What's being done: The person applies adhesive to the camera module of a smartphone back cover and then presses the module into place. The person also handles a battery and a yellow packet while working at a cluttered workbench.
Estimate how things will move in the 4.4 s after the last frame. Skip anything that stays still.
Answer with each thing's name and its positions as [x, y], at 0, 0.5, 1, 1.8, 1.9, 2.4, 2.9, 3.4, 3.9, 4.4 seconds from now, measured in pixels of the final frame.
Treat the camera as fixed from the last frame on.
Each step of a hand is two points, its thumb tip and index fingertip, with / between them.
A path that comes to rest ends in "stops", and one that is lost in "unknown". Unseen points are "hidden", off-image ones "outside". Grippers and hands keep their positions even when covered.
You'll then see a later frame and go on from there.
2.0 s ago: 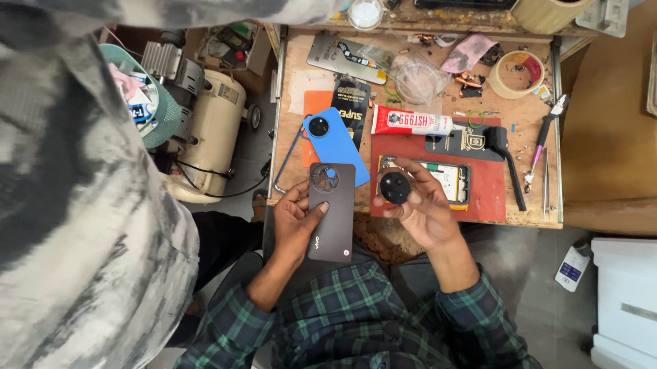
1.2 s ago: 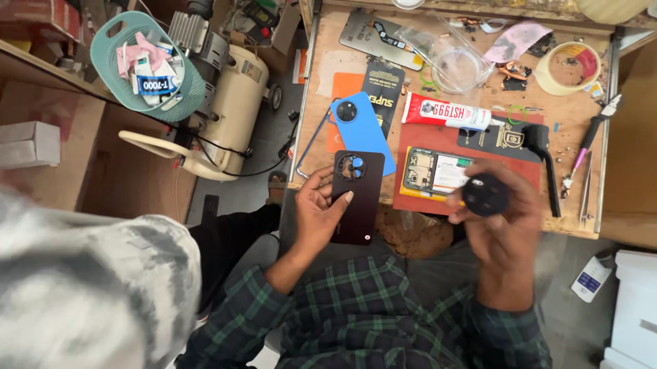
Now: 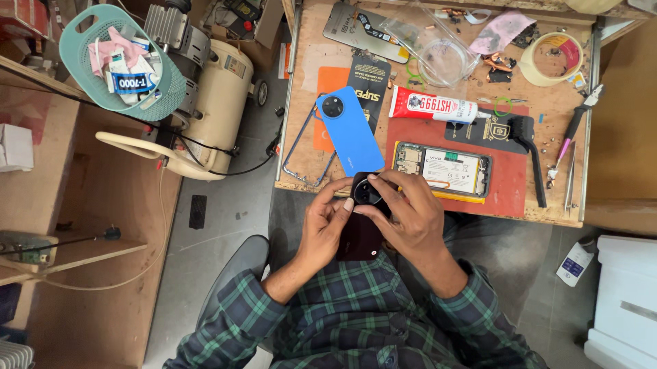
dark maroon phone back cover: [362, 218] [365, 219] [367, 223] [368, 224] [370, 225] [367, 221] [370, 222] stops
round black camera module: [368, 191] [372, 191] [369, 193] [367, 193] [369, 194] [362, 199] [366, 202] [365, 204] [365, 204] [359, 198]
left hand: [351, 203]/[357, 181] [351, 202]/[356, 182] [349, 203]/[356, 186] [348, 202]/[355, 188] [350, 206]/[355, 190] [349, 207]/[348, 194] [352, 209]/[353, 197] [352, 208]/[351, 199] [351, 206]/[351, 202] [346, 200]/[344, 199]
right hand: [358, 208]/[372, 177] [361, 203]/[383, 176] [358, 207]/[377, 179] [357, 211]/[372, 177] [358, 211]/[372, 179] [382, 196]/[384, 169] [382, 201]/[384, 186] [379, 202]/[381, 188] [379, 198]/[379, 187] [383, 199]/[383, 170]

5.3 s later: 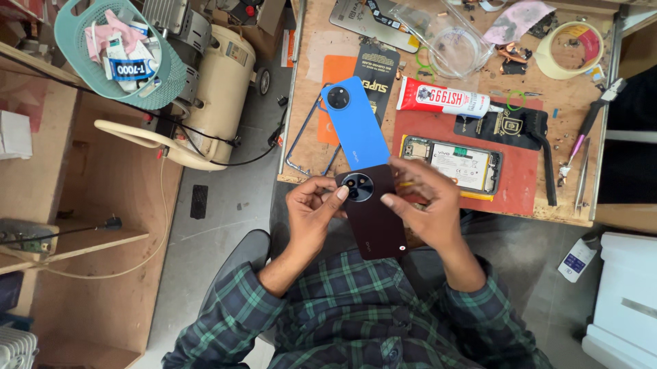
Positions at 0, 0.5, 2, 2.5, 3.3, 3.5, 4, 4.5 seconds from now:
round black camera module: [357, 188] [358, 199] [361, 197] [360, 195] [345, 189] [345, 189] [344, 198] [346, 202]
left hand: [342, 190]/[341, 187] [347, 200]/[345, 187] [350, 203]/[344, 196] [348, 202]/[342, 196] [340, 192]/[333, 181] [341, 193]/[335, 179] [336, 191]/[334, 189] [339, 195]/[339, 192]
right hand: [387, 194]/[395, 164] [374, 203]/[375, 194] [374, 202]/[376, 188] [371, 201]/[374, 191] [362, 203]/[366, 198] [365, 201]/[367, 197] [357, 204]/[363, 201] [357, 204]/[366, 206]

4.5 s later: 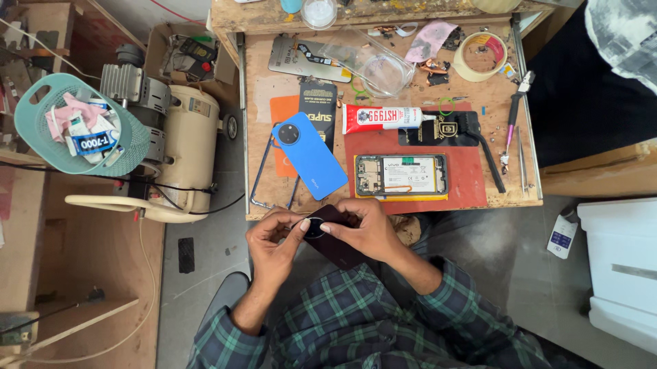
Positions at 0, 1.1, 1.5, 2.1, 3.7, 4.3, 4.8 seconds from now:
dark maroon phone back cover: [336, 238] [342, 236] [340, 238] [346, 225] [347, 215] [354, 212] [357, 214]
round black camera module: [314, 228] [322, 222] [321, 222] [334, 204] [336, 189] [348, 183] [345, 189]
left hand: [306, 222]/[305, 219] [311, 222]/[309, 217] [311, 222]/[308, 218] [327, 215]/[319, 207] outside [299, 176]/[301, 148] [336, 195]/[329, 194]
right hand: [326, 227]/[335, 227] [332, 221]/[331, 215] [331, 220]/[332, 217] [347, 202]/[344, 193] [346, 189]/[344, 179] [357, 187]/[356, 173] [359, 189]/[360, 179]

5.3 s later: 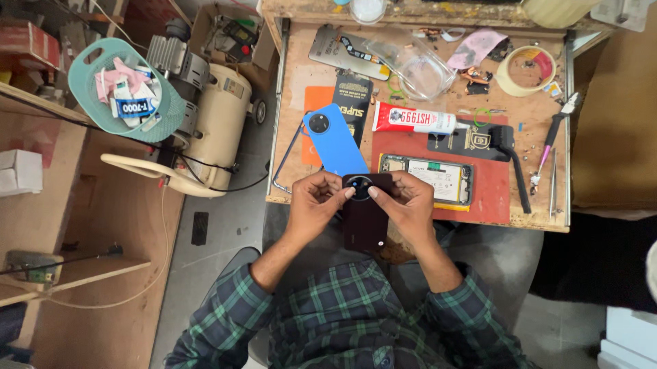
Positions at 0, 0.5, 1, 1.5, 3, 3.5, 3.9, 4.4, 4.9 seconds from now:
dark maroon phone back cover: [365, 212] [366, 215] [364, 214] [365, 199] [331, 186] [331, 190] outside outside outside
left hand: [351, 191]/[345, 190] [351, 192]/[347, 188] [350, 193]/[345, 191] [339, 179]/[333, 175] [334, 179]/[339, 160] [309, 166]/[327, 159] [198, 10]/outside outside outside
right hand: [373, 190]/[375, 181] [371, 194]/[373, 186] [368, 195]/[372, 187] [384, 182]/[362, 176] [344, 210]/[346, 169] [343, 208]/[344, 168] [363, 193]/[362, 160] [365, 191]/[362, 161] [366, 194]/[362, 166]

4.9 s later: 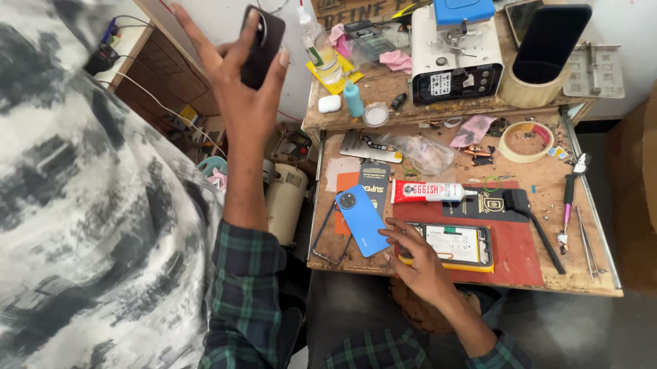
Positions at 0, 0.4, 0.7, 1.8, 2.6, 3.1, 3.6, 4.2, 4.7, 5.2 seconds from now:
dark maroon phone back cover: [261, 49] [327, 156] [316, 190] [338, 226] stops
round black camera module: hidden [328, 140] [332, 157] [344, 205] stops
yellow packet: hidden hidden hidden hidden [32, 223] [27, 238] [186, 210] [350, 260] [359, 285] [386, 273]
left hand: [286, 60]/[256, 18] [340, 167]/[328, 134] [333, 198]/[319, 180] [287, 202]/[259, 185] [149, 251]/[80, 268] [20, 211]/outside [205, 218]/[193, 207] [363, 288]/[353, 229] [384, 287]/[357, 251] [401, 287]/[403, 255]
right hand: [387, 256]/[381, 232] [388, 255]/[382, 233] [413, 240]/[409, 218] [404, 246]/[404, 237] [398, 255]/[402, 251] [396, 259]/[399, 255] [396, 256]/[394, 245] [381, 269]/[373, 249] [400, 303]/[395, 282] [404, 288]/[406, 274]

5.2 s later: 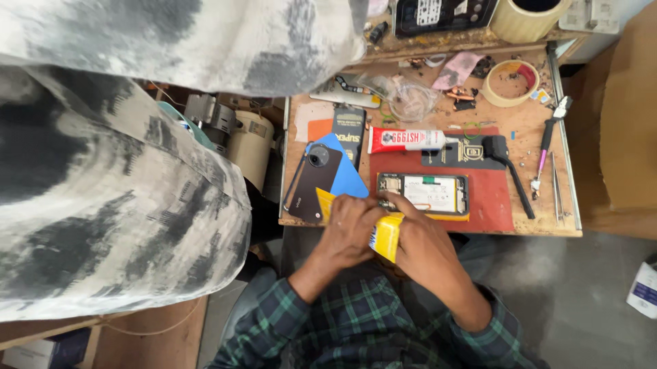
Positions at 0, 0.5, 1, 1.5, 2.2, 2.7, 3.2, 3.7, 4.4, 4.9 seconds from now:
yellow packet: [364, 225] [368, 212] [359, 221] [358, 221] [328, 194] [328, 220] [327, 186] [323, 192] stops
black plastic motherboard cover: hidden hidden hidden hidden [428, 207] [443, 165] [437, 170] [418, 187] [425, 181] [430, 173]
left hand: [378, 238]/[382, 207] [370, 230]/[376, 190] [381, 240]/[383, 213] [392, 238]/[394, 212] [349, 212]/[322, 168] [349, 214]/[321, 181] [351, 203]/[339, 150] [369, 200]/[366, 179] [352, 200]/[353, 189] [389, 218]/[386, 171]
right hand: [383, 240]/[385, 226] [420, 231]/[407, 215] [380, 269]/[384, 253] [374, 270]/[366, 238] [454, 205]/[458, 182] [457, 189]/[455, 181] [454, 186]/[460, 179] [440, 194]/[446, 171] [429, 178]/[430, 163] [438, 166]/[436, 152]

